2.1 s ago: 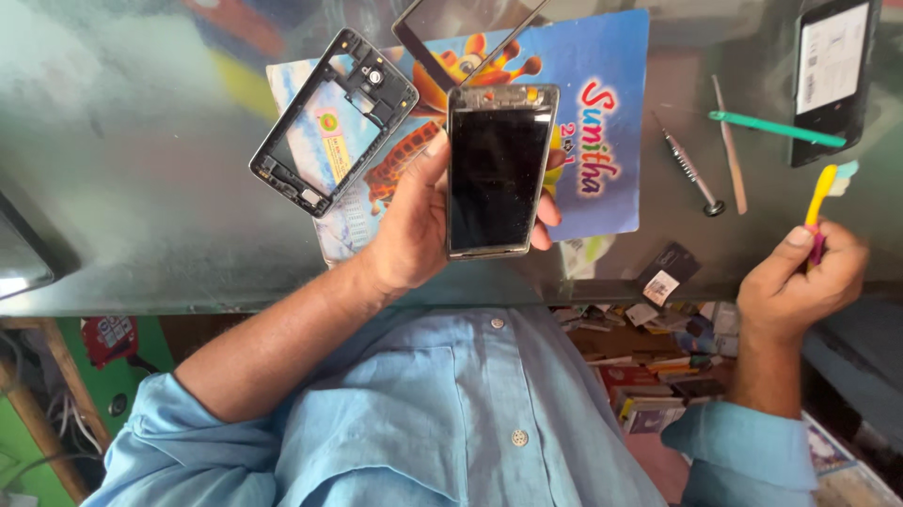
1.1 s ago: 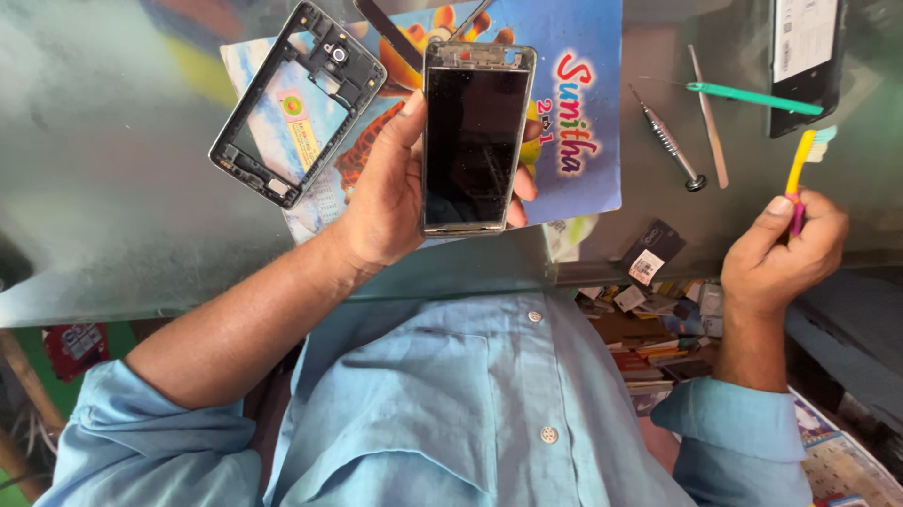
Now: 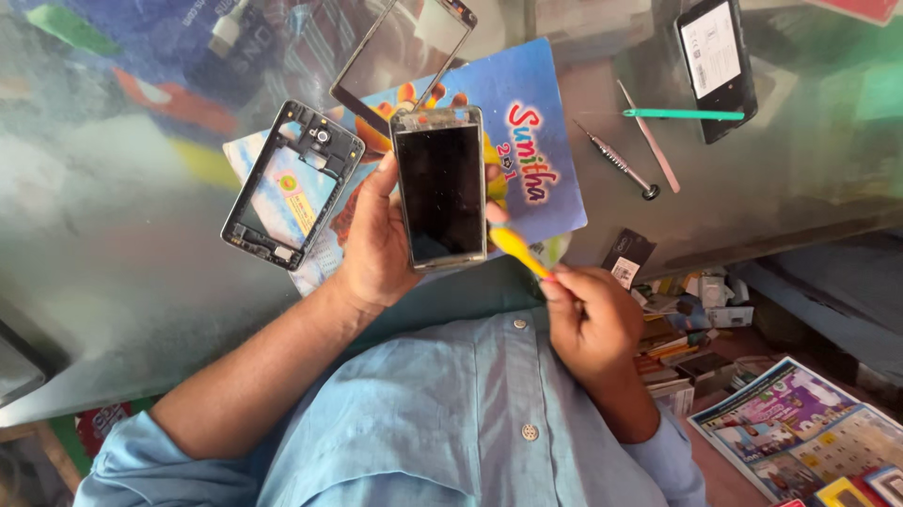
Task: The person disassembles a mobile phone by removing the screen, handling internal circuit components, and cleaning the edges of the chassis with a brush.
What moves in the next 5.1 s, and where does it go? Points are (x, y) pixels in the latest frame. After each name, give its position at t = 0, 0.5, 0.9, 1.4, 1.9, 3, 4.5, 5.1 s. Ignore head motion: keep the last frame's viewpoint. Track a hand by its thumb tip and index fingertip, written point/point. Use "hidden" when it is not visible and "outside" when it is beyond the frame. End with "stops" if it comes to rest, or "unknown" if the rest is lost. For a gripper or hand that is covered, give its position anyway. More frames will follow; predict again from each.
yellow and pink toothbrush: (547, 276) (573, 286) (567, 283) (549, 293) (528, 297) (526, 302) (487, 223) (566, 196)
right hand: (544, 284)/(560, 275) (569, 285)/(590, 278) (565, 285)/(582, 277) (548, 293)/(565, 285) (525, 302)/(545, 288) (540, 304)/(560, 294) (491, 229)/(511, 220) (553, 202)/(574, 200)

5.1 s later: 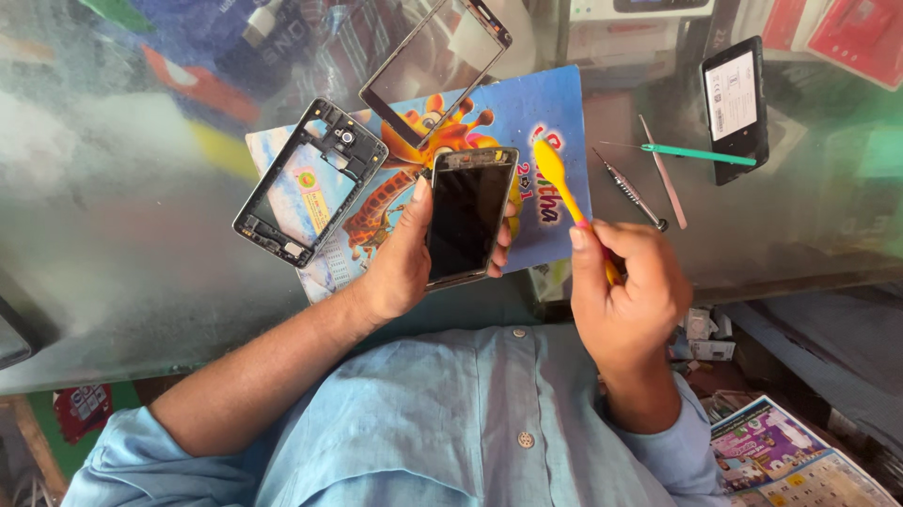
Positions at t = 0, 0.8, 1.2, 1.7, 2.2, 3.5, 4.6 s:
phone chassis with black display: (468, 215) (469, 213) (468, 213) (462, 208) (469, 210) (463, 211) (499, 265)
yellow and pink toothbrush: (581, 223) (582, 235) (560, 230) (536, 277) (536, 285) (570, 219) (561, 189)
left hand: (415, 181)/(504, 204) (414, 171)/(507, 190) (416, 170)/(506, 182) (407, 166)/(496, 161) (417, 165)/(510, 175) (417, 170)/(508, 197) (446, 269)/(522, 287)
right hand: (567, 228)/(589, 227) (584, 230)/(607, 228) (567, 237)/(588, 235) (539, 286)/(559, 278) (539, 281)/(561, 274) (564, 228)/(583, 227) (585, 281)/(534, 210)

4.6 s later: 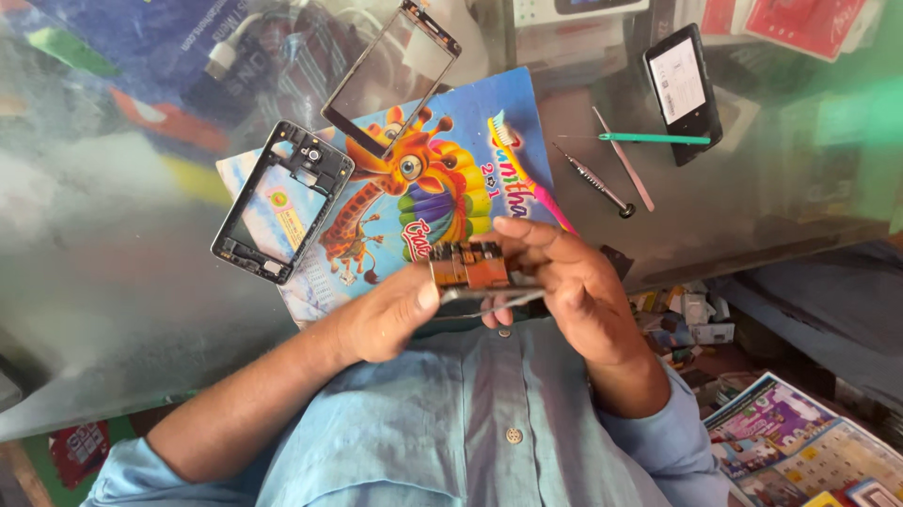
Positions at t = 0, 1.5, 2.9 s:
left hand: (427, 289)/(505, 297) (485, 282)/(485, 271) (439, 341)/(420, 329)
right hand: (564, 290)/(511, 220) (511, 267)/(499, 240) (518, 286)/(525, 251)

